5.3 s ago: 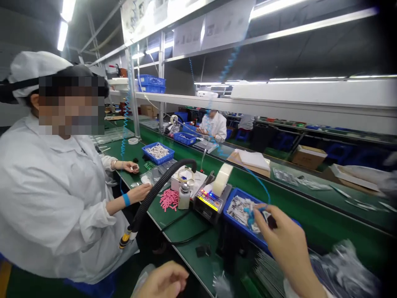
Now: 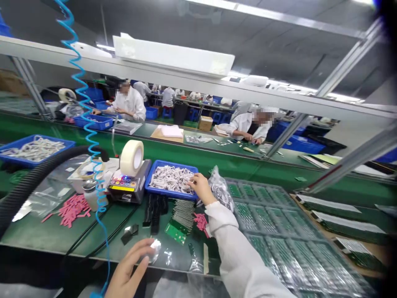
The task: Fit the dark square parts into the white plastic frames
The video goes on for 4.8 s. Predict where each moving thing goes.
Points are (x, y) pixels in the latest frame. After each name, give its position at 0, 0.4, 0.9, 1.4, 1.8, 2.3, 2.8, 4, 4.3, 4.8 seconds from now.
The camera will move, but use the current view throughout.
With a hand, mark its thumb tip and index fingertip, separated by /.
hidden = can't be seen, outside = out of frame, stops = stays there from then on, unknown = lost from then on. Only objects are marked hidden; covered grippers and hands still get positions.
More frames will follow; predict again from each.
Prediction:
white plastic frame: hidden (147, 262) (132, 293) outside outside outside outside outside (101, 282) outside
dark square panel: hidden hidden hidden hidden outside outside (114, 290) (130, 287) (113, 261) (132, 276)
left hand: (147, 257)/(155, 254) (146, 258)/(152, 240) (132, 269)/(146, 271) unknown
right hand: (188, 180)/(190, 178) outside/(147, 273) (197, 239)/(197, 232) (143, 262)/(140, 253) outside outside (112, 295)/(113, 278) (143, 270)/(139, 283) (155, 255)/(157, 267) (128, 278)/(124, 259)

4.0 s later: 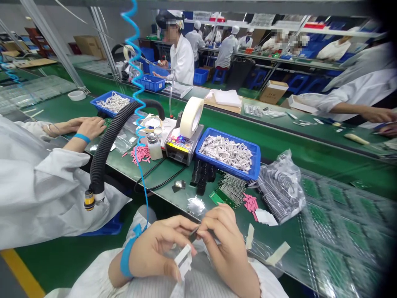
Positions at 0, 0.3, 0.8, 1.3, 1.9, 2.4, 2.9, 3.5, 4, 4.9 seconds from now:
white plastic frame: (183, 261) (169, 218) (184, 238) (173, 243) (190, 257) (189, 257) (156, 210) (157, 220) (165, 226) (191, 261)
dark square panel: (194, 234) (177, 207) (194, 226) (195, 232) (198, 229) (196, 230) (165, 199) (167, 210) (175, 216) (209, 246)
left hand: (181, 282)/(198, 253) (166, 219)/(180, 214) (179, 242)/(192, 233) (164, 236)/(187, 239) (189, 275)/(207, 252) (188, 275)/(204, 251) (152, 207)/(166, 203) (151, 216)/(164, 211) (159, 221)/(171, 215) (184, 257)/(201, 251)
right hand: (203, 226)/(200, 234) (209, 216)/(208, 226) (189, 225)/(185, 209) (199, 261)/(195, 218) (206, 219)/(204, 226) (203, 220)/(202, 228) (202, 205)/(201, 211) (190, 216)/(188, 204) (204, 213)/(196, 207) (264, 278)/(253, 266)

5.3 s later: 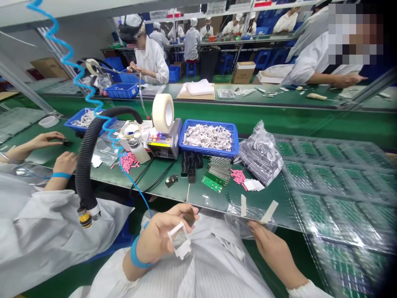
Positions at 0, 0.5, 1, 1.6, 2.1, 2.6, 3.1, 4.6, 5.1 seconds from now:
white plastic frame: (179, 240) (179, 232) (180, 231) (177, 223) (164, 215) (179, 207) (187, 204) (197, 216) (193, 216)
dark square panel: (189, 217) (183, 208) (185, 204) (193, 207) (183, 202) (182, 207) (187, 203) (196, 214) (192, 214)
left hand: (176, 248)/(191, 232) (177, 261)/(192, 221) (177, 247)/(194, 220) (168, 220)/(194, 216) (154, 208)/(178, 207) (172, 205)/(191, 198) (181, 204)/(194, 193) (192, 221)/(206, 210) (188, 218)/(201, 211)

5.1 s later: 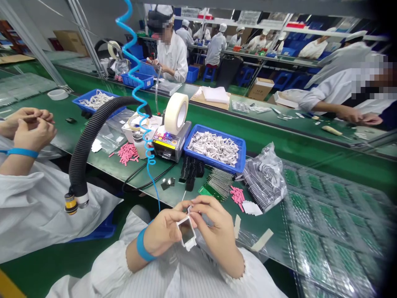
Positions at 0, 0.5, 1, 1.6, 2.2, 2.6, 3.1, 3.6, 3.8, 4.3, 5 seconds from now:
white plastic frame: (187, 233) (171, 220) (187, 233) (189, 241) (201, 239) (195, 233) (195, 226) (190, 225) (191, 224) (185, 222) (173, 203)
dark square panel: (186, 231) (170, 219) (187, 231) hidden hidden hidden hidden hidden hidden hidden hidden
white square backing sheet: (190, 211) (184, 209) (208, 216) (191, 238) (201, 240) (195, 234) (195, 227) (190, 225) (191, 225) (185, 224) hidden
pink rubber strip: hidden hidden hidden hidden hidden (235, 195) (209, 219) (199, 215) (193, 213) (184, 213) (175, 202)
left hand: (181, 236)/(195, 229) (163, 215)/(179, 212) (180, 227)/(198, 231) (185, 222)/(198, 241) (195, 231)/(209, 237) (188, 225)/(207, 227) (191, 220)/(205, 217) (186, 219)/(199, 215) (188, 220)/(201, 216) (185, 221)/(192, 227) (167, 215)/(177, 197)
right hand: (195, 213)/(190, 216) (200, 207)/(199, 207) (217, 216)/(199, 206) (203, 246)/(194, 242) (220, 251)/(208, 237) (236, 189)/(234, 191) (219, 216)/(217, 221) (207, 212)/(206, 217) (207, 210)/(200, 216) (184, 208)/(182, 207) (166, 209)/(171, 199)

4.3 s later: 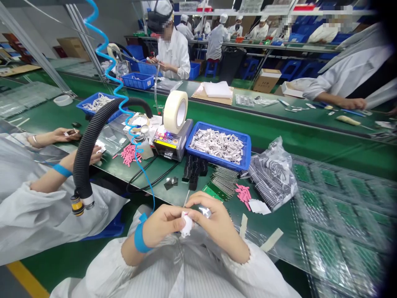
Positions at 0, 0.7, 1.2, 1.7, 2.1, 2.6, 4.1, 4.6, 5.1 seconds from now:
white plastic frame: (187, 223) (175, 204) (134, 207) (106, 207) (98, 210) (148, 199) (161, 199) (183, 216) (182, 213)
dark square panel: hidden hidden hidden (106, 206) (97, 209) (148, 198) (163, 198) hidden hidden
white square backing sheet: (187, 225) hidden hidden hidden hidden hidden hidden (183, 217) (182, 212)
pink rubber strip: (185, 214) (177, 202) hidden hidden hidden hidden hidden hidden (182, 222)
left hand: (186, 222)/(195, 228) (169, 216)/(178, 198) (136, 213)/(138, 203) (100, 210)/(104, 200) (94, 213)/(96, 205) (144, 197)/(150, 192) (161, 197)/(165, 195) (181, 214)/(186, 207) (182, 205)/(188, 200)
right hand: (185, 209)/(184, 208) (167, 211)/(172, 200) (129, 207)/(138, 199) (174, 154)/(171, 155) (172, 150)/(169, 152) (153, 217)/(156, 223) (154, 234)/(155, 201) (183, 232)/(180, 225) (218, 205)/(216, 204)

